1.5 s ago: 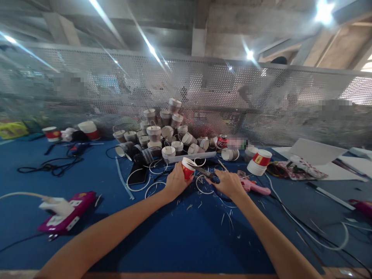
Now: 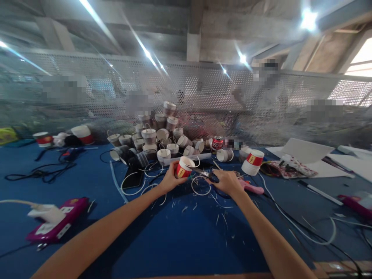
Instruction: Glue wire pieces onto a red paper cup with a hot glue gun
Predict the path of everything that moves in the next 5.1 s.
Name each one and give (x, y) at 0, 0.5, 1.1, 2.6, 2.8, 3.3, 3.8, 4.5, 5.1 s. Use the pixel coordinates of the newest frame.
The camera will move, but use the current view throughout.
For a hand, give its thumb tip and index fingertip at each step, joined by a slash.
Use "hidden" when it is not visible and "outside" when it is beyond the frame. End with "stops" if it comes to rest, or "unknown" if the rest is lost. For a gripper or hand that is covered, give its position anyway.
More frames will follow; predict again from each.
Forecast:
left hand: (187, 179)/(181, 163) (189, 182)/(183, 171) (187, 178)/(180, 169) (186, 175)/(177, 165) (188, 178)/(180, 164) (189, 179)/(183, 164) (188, 179)/(182, 164) stops
right hand: (208, 180)/(213, 177) (203, 182)/(208, 180) (202, 181)/(210, 180) (203, 182)/(210, 174) (200, 182)/(208, 172) (198, 182)/(207, 174) stops

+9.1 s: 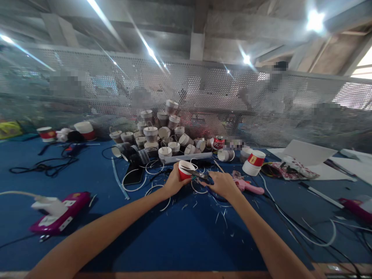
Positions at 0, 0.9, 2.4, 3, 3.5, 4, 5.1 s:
blue-handled scissors: (203, 176) (202, 177) (217, 169) (220, 168) (223, 167) (214, 173) (208, 173)
left hand: (191, 178)/(183, 163) (190, 177)/(182, 162) (190, 174)/(180, 162) (192, 178)/(186, 160) (192, 180)/(191, 165) (193, 181)/(188, 164) (194, 186)/(191, 169)
right hand: (201, 181)/(210, 178) (198, 181)/(208, 178) (215, 164)/(210, 178) (219, 161)/(215, 173) (220, 161)/(217, 166) (207, 171)/(207, 173) (204, 179)/(214, 175)

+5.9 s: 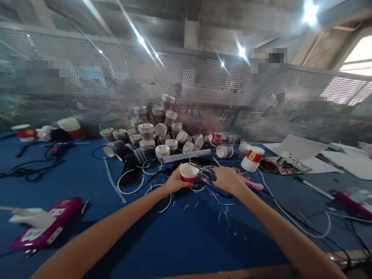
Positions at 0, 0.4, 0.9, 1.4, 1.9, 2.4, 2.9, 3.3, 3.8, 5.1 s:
red paper cup: (188, 174) (189, 173) (189, 173) (190, 174) (189, 173) (190, 173) (190, 173) (190, 172) (191, 173) (180, 175)
blue-handled scissors: (208, 172) (208, 172) (210, 171) (211, 172) (211, 172) (211, 171) (211, 172) (212, 172) (214, 170) (219, 166)
left hand: (194, 185)/(190, 168) (193, 185)/(190, 166) (192, 185)/(191, 165) (191, 185)/(191, 166) (190, 185)/(193, 166) (195, 184)/(193, 164) (194, 185)/(192, 166) (194, 184)/(191, 165) (193, 184)/(193, 166) (179, 187)/(184, 170)
right hand: (207, 178)/(214, 175) (206, 177)/(215, 175) (207, 177)/(216, 172) (210, 178)/(218, 173) (208, 177)/(217, 175) (208, 178)/(217, 172) (207, 178)/(217, 174) (210, 176)/(217, 174) (212, 176)/(219, 171) (215, 167)/(220, 168)

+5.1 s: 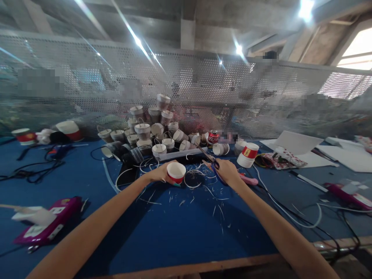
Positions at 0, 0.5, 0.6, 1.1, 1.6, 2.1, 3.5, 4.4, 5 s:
red paper cup: (176, 173) (186, 169) (184, 169) (187, 170) stops
blue-handled scissors: (214, 163) (210, 165) (210, 165) (209, 169) stops
left hand: (175, 184)/(180, 167) (189, 182)/(185, 161) (186, 182)/(186, 162) (189, 182)/(188, 163) (190, 181)/(187, 163) (189, 181)/(187, 164) (189, 181)/(188, 163) (189, 181)/(190, 165) (189, 181)/(190, 165)
right hand: (210, 164)/(215, 165) (206, 166)/(214, 169) (206, 168)/(215, 169) (205, 174)/(215, 170) (205, 174)/(213, 173) (206, 172)/(215, 168) (207, 173)/(214, 172) stops

